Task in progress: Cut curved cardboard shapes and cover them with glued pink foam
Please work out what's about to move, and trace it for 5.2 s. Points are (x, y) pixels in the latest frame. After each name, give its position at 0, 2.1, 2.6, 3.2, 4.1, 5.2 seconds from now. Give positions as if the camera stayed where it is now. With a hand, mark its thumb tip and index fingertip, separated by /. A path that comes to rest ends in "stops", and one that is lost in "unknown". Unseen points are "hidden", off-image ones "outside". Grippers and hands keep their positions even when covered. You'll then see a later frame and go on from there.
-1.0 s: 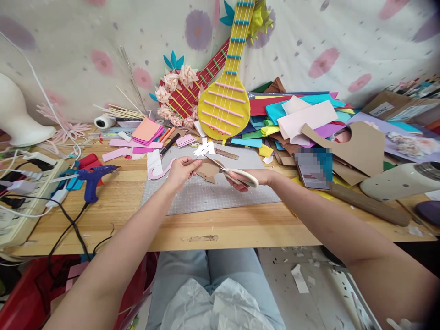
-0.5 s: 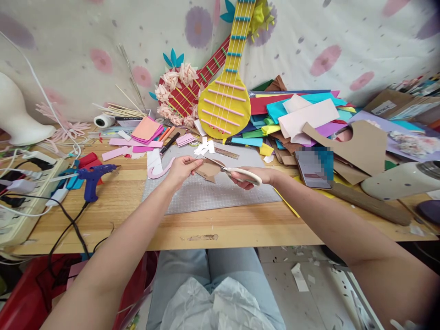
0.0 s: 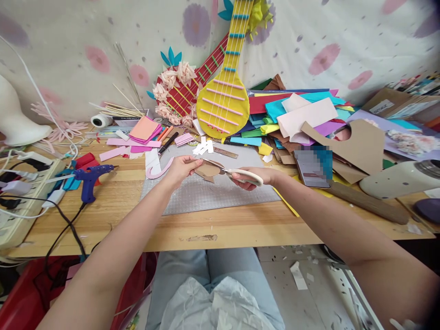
white-handled scissors: (234, 172) (232, 160) (226, 162) (223, 163) (233, 159) (230, 159)
hook-shaped cardboard piece: (209, 171) (208, 165) (208, 166) (209, 181) (207, 173) (204, 178)
left hand: (205, 161)/(201, 164) (178, 162)/(177, 163) (216, 179)/(209, 178) (207, 178)/(205, 174) (210, 177)/(205, 168) (209, 175)/(216, 175)
right hand: (229, 175)/(238, 182) (216, 169)/(224, 166) (212, 172)/(221, 168) (209, 173)/(219, 168) (218, 162)/(223, 163) (213, 168)/(222, 164)

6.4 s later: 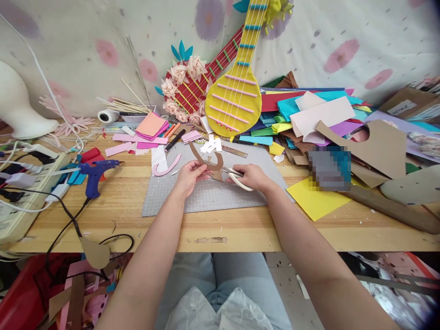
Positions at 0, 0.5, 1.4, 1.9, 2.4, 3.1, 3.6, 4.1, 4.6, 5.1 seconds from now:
white-handled scissors: (234, 175) (236, 176) (235, 176) (235, 176) (238, 171) (238, 161) (238, 162) (235, 169) (223, 167) (222, 167)
left hand: (209, 165)/(204, 166) (209, 166)/(205, 166) (211, 168)/(208, 168) (210, 167)/(207, 168) (209, 167)/(208, 165) (216, 170)/(212, 170) (216, 171)/(212, 166) (206, 165)/(200, 165) stops
right hand: (226, 180)/(236, 179) (230, 180)/(239, 180) (228, 181)/(238, 181) (229, 179)/(238, 180) (232, 173)/(238, 175) (224, 169)/(232, 169) (224, 168)/(233, 167) (224, 169)/(236, 172) (216, 173)/(228, 173) (216, 171)/(229, 171)

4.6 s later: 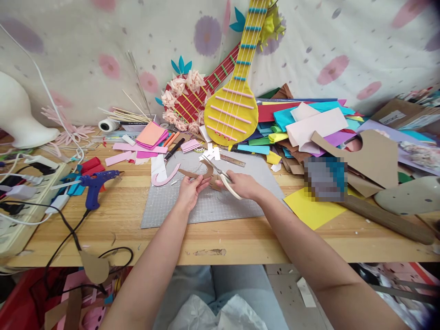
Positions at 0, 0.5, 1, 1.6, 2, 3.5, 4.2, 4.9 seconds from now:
white-handled scissors: (222, 177) (221, 177) (227, 177) (232, 165) (227, 169) (238, 168) (240, 167) (230, 171)
hook-shaped cardboard piece: (206, 174) (206, 175) (206, 174) (212, 183) (209, 187) (212, 171) (219, 167) (207, 201)
pink foam hook: (165, 181) (165, 181) (165, 181) (165, 181) (165, 181) (165, 181) (175, 170) (185, 163)
left hand: (204, 175)/(199, 176) (204, 175)/(201, 175) (205, 175)/(200, 175) (211, 178)/(208, 180) (208, 173)/(205, 183) (214, 184)/(201, 167) (173, 175)/(166, 172) (181, 152)/(184, 152)
right hand: (215, 184)/(226, 182) (215, 182)/(228, 181) (219, 178)/(231, 181) (218, 176)/(228, 172) (216, 176)/(223, 176) (223, 175)/(231, 174) (228, 177)/(232, 172) (220, 181)/(228, 175)

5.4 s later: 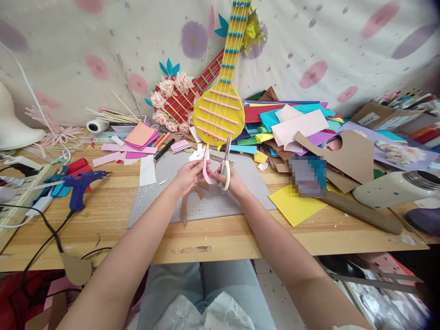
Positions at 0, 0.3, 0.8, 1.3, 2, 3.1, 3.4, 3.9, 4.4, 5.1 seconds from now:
white-handled scissors: (226, 166) (236, 163) (235, 164) (232, 165) (231, 165) (217, 167) (238, 161) (228, 165) stops
hook-shaped cardboard piece: (186, 202) (186, 202) (186, 202) (186, 202) (165, 185) (200, 175) (206, 169) (205, 168) (207, 174) (207, 179)
pointed cardboard offcut: (202, 186) (202, 179) (198, 176) (115, 214) stops
pink foam hook: (206, 171) (214, 172) (213, 173) (211, 175) (210, 176) (210, 182) (209, 184) (207, 179) stops
left hand: (206, 161)/(209, 162) (208, 181)/(205, 171) (201, 171)/(194, 170) unknown
right hand: (211, 174)/(219, 172) (221, 168)/(229, 168) (219, 168)/(229, 168) (217, 170)/(226, 169) (216, 171)/(225, 170) (207, 172)/(212, 172) (220, 163)/(227, 165) (212, 170)/(222, 168) (212, 170)/(222, 169) (210, 172)/(220, 171)

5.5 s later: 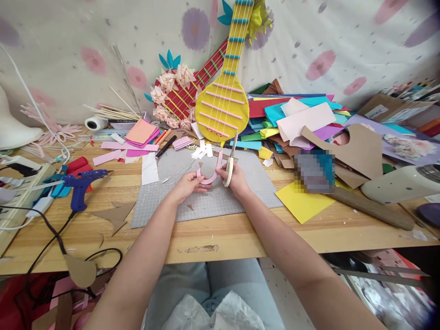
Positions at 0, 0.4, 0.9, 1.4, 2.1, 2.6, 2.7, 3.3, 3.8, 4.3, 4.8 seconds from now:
white-handled scissors: (231, 163) (230, 162) (232, 163) (233, 163) (234, 162) (233, 161) (232, 161) (245, 158) (227, 165) (209, 176) (230, 166)
hook-shaped cardboard piece: (215, 178) hidden hidden hidden hidden hidden hidden (211, 158) (210, 162) (209, 157) (201, 161)
pink foam hook: (211, 180) (211, 182) (212, 183) (214, 181) (215, 182) (214, 182) (214, 182) (218, 169) (209, 177) (205, 178) (215, 165)
left hand: (207, 176)/(207, 179) (204, 174)/(204, 176) (204, 176)/(205, 178) (204, 175)/(206, 177) (206, 176)/(205, 178) (207, 177)/(205, 176) (207, 178)/(204, 176) (200, 172)/(195, 172) (200, 171)/(198, 169) (203, 171)/(201, 167) (196, 169)/(192, 162)
right hand: (214, 169)/(224, 168) (215, 170)/(225, 168) (217, 170)/(225, 170) (219, 170)/(225, 170) (219, 170)/(226, 169) (217, 169)/(227, 165) (217, 170)/(227, 165) (229, 161)/(237, 162) (213, 174)/(221, 170) (206, 185)/(210, 178) (214, 174)/(219, 169)

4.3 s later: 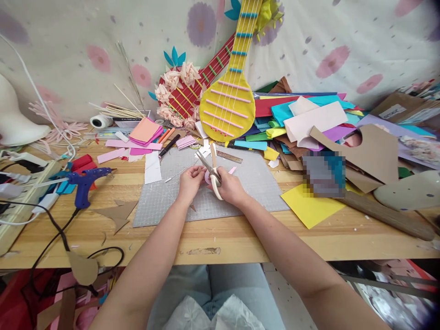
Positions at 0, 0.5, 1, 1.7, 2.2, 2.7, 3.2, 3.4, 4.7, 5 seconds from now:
white-handled scissors: (212, 176) (234, 167) (232, 164) (216, 180) (215, 180) (216, 181) (223, 172) (236, 165) (260, 162) (260, 162)
hook-shaped cardboard piece: (213, 157) (205, 161) (216, 175) (195, 172) (201, 174) (200, 174) (204, 175) (203, 175) (200, 179) (200, 179)
pink foam hook: (208, 179) (219, 166) (225, 164) (219, 166) (219, 166) (219, 166) (219, 166) (219, 166) (225, 165) (223, 166)
left hand: (207, 171)/(205, 168) (199, 169)/(195, 162) (211, 174)/(213, 166) (199, 165)/(197, 166) (200, 167)/(196, 167) (200, 168)/(197, 168) (203, 169)/(200, 169) (202, 169)/(199, 169) (170, 175)/(164, 158) (186, 176)/(178, 159)
right hand: (209, 186)/(213, 178) (217, 175)/(223, 169) (218, 169)/(224, 170) (211, 185)/(221, 180) (211, 185)/(221, 181) (210, 185)/(221, 182) (219, 173)/(227, 175) (234, 166)/(240, 167) (228, 170)/(228, 167) (226, 171)/(226, 169)

